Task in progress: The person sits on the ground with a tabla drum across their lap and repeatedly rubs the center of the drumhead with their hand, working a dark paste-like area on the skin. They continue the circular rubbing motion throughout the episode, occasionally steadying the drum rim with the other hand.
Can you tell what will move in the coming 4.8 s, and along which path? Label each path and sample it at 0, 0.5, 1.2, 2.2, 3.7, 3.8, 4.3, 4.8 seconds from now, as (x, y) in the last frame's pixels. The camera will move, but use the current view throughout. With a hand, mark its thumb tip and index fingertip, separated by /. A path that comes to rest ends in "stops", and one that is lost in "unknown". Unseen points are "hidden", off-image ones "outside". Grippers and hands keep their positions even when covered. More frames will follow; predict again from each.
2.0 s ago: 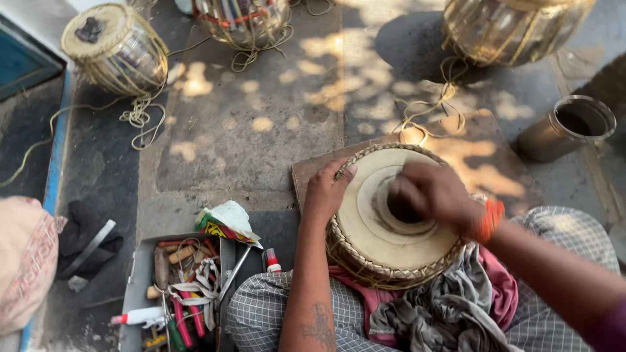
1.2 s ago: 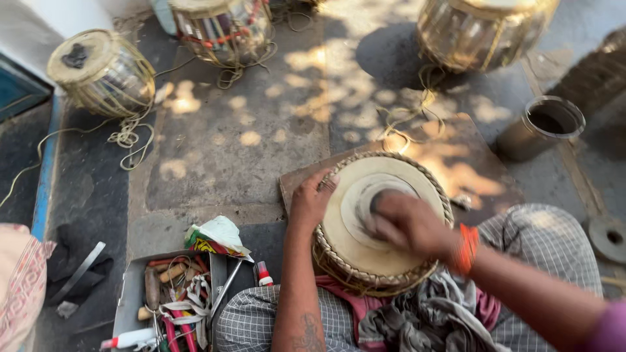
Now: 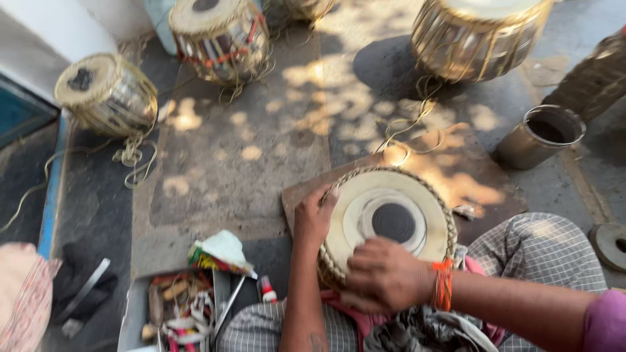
small dark polishing stone: hidden hidden hidden hidden (340, 215) (343, 181) (343, 180) (344, 185)
right hand: (349, 286)/(366, 272) (337, 246)/(338, 234) (337, 251)/(350, 240) (344, 256)/(346, 245) (335, 228)/(346, 220) (333, 200)/(346, 198) (334, 191)/(349, 192) (336, 204)/(349, 200)

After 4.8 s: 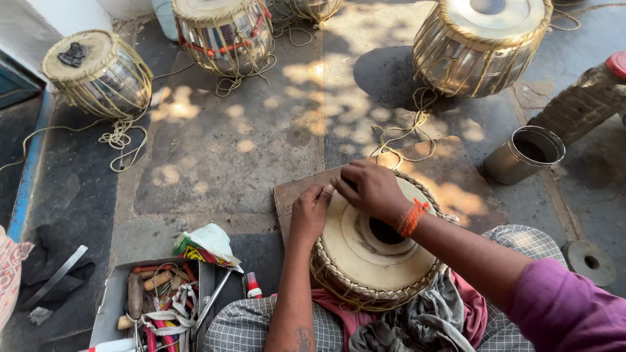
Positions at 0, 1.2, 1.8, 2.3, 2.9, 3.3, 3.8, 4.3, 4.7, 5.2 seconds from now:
small dark polishing stone: (346, 183) hidden (349, 181) (348, 180) (345, 189) (353, 182) (357, 174) (359, 170) (357, 199) (364, 178)
right hand: (337, 201)/(349, 198) (329, 263)/(345, 253) (338, 192)/(355, 193) (337, 196)/(354, 195) (336, 204)/(351, 200) (341, 202)/(355, 199) (343, 192)/(359, 193) (347, 184)/(363, 184) (348, 203)/(360, 201) (353, 185)/(366, 185)

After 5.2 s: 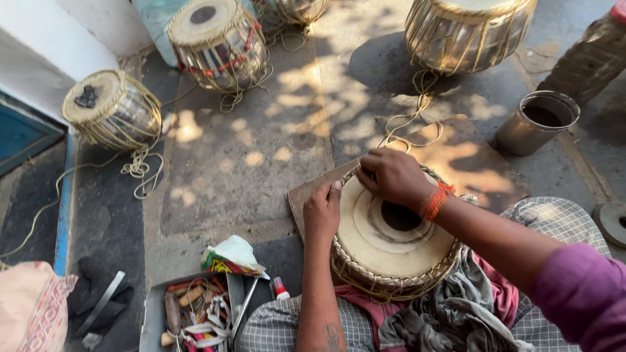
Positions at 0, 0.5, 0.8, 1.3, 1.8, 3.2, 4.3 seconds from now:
small dark polishing stone: (367, 173) (365, 170) (367, 220) (362, 205) (360, 177) (367, 175) (365, 225)
right hand: (357, 181)/(370, 179) (356, 185)/(371, 184) (358, 220)/(368, 215) (354, 206)/(368, 204) (352, 187)/(367, 185) (355, 187)/(368, 185) (355, 219)/(363, 213)

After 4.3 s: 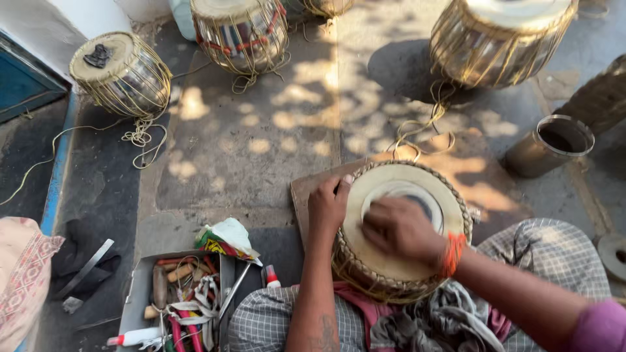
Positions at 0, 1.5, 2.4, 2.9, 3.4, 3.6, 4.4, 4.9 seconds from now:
small dark polishing stone: (374, 227) hidden hidden hidden hidden (407, 176) (397, 211) (401, 185)
left hand: (348, 179)/(339, 197) (345, 179)/(340, 186) (349, 182)/(344, 172) (356, 181)/(348, 174) stops
right hand: (365, 219)/(373, 215) (370, 191)/(378, 188) (370, 217)/(389, 215) (380, 246)/(399, 242) (381, 261)/(401, 259) (386, 196)/(403, 198) (390, 217)/(400, 215) (385, 191)/(403, 195)

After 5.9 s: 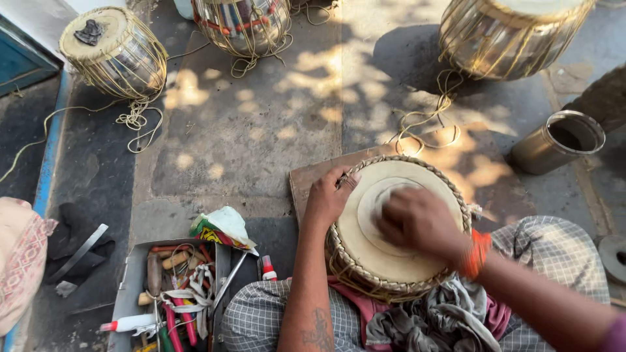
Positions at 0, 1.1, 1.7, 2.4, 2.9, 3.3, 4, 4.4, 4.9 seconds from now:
small dark polishing stone: (390, 218) (395, 207) hidden hidden (367, 211) hidden hidden hidden hidden
left hand: (359, 175)/(351, 169) (357, 176)/(346, 171) (355, 175)/(346, 169) (344, 180)/(334, 162) (368, 199)/(361, 195) (378, 181)/(381, 176) (361, 185)/(354, 179) (360, 187)/(350, 184) (367, 187)/(357, 182)
right hand: (380, 221)/(400, 220) (384, 211)/(397, 211) (361, 202)/(373, 199) (349, 206)/(353, 196) (405, 186)/(420, 158) (399, 176)/(395, 157) (390, 171)/(379, 159) (388, 169)/(378, 158) (382, 163)/(370, 153)

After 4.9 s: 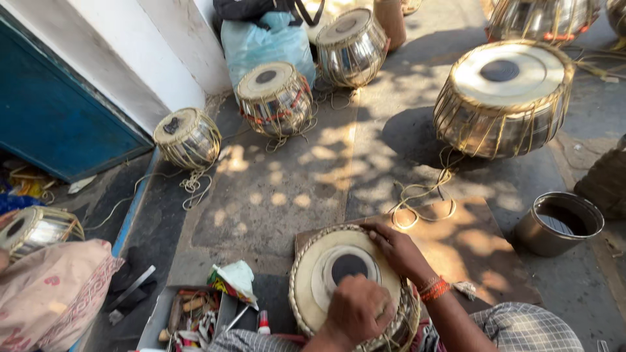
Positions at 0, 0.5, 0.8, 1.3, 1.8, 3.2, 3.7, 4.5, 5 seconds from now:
left hand: (358, 256)/(349, 251) (356, 247)/(348, 243) (350, 241)/(343, 238) (357, 239)/(349, 242) (347, 228)/(338, 231) (372, 239)/(363, 240) (349, 214)/(343, 216) (369, 221)/(357, 219) (364, 210)/(351, 209)
right hand: (372, 235)/(364, 225) (374, 234)/(367, 223) (375, 234)/(368, 223) (380, 233)/(375, 226) (378, 232)/(370, 222) (376, 232)/(369, 226) (377, 230)/(370, 221) (384, 229)/(376, 220) (382, 226)/(373, 221)

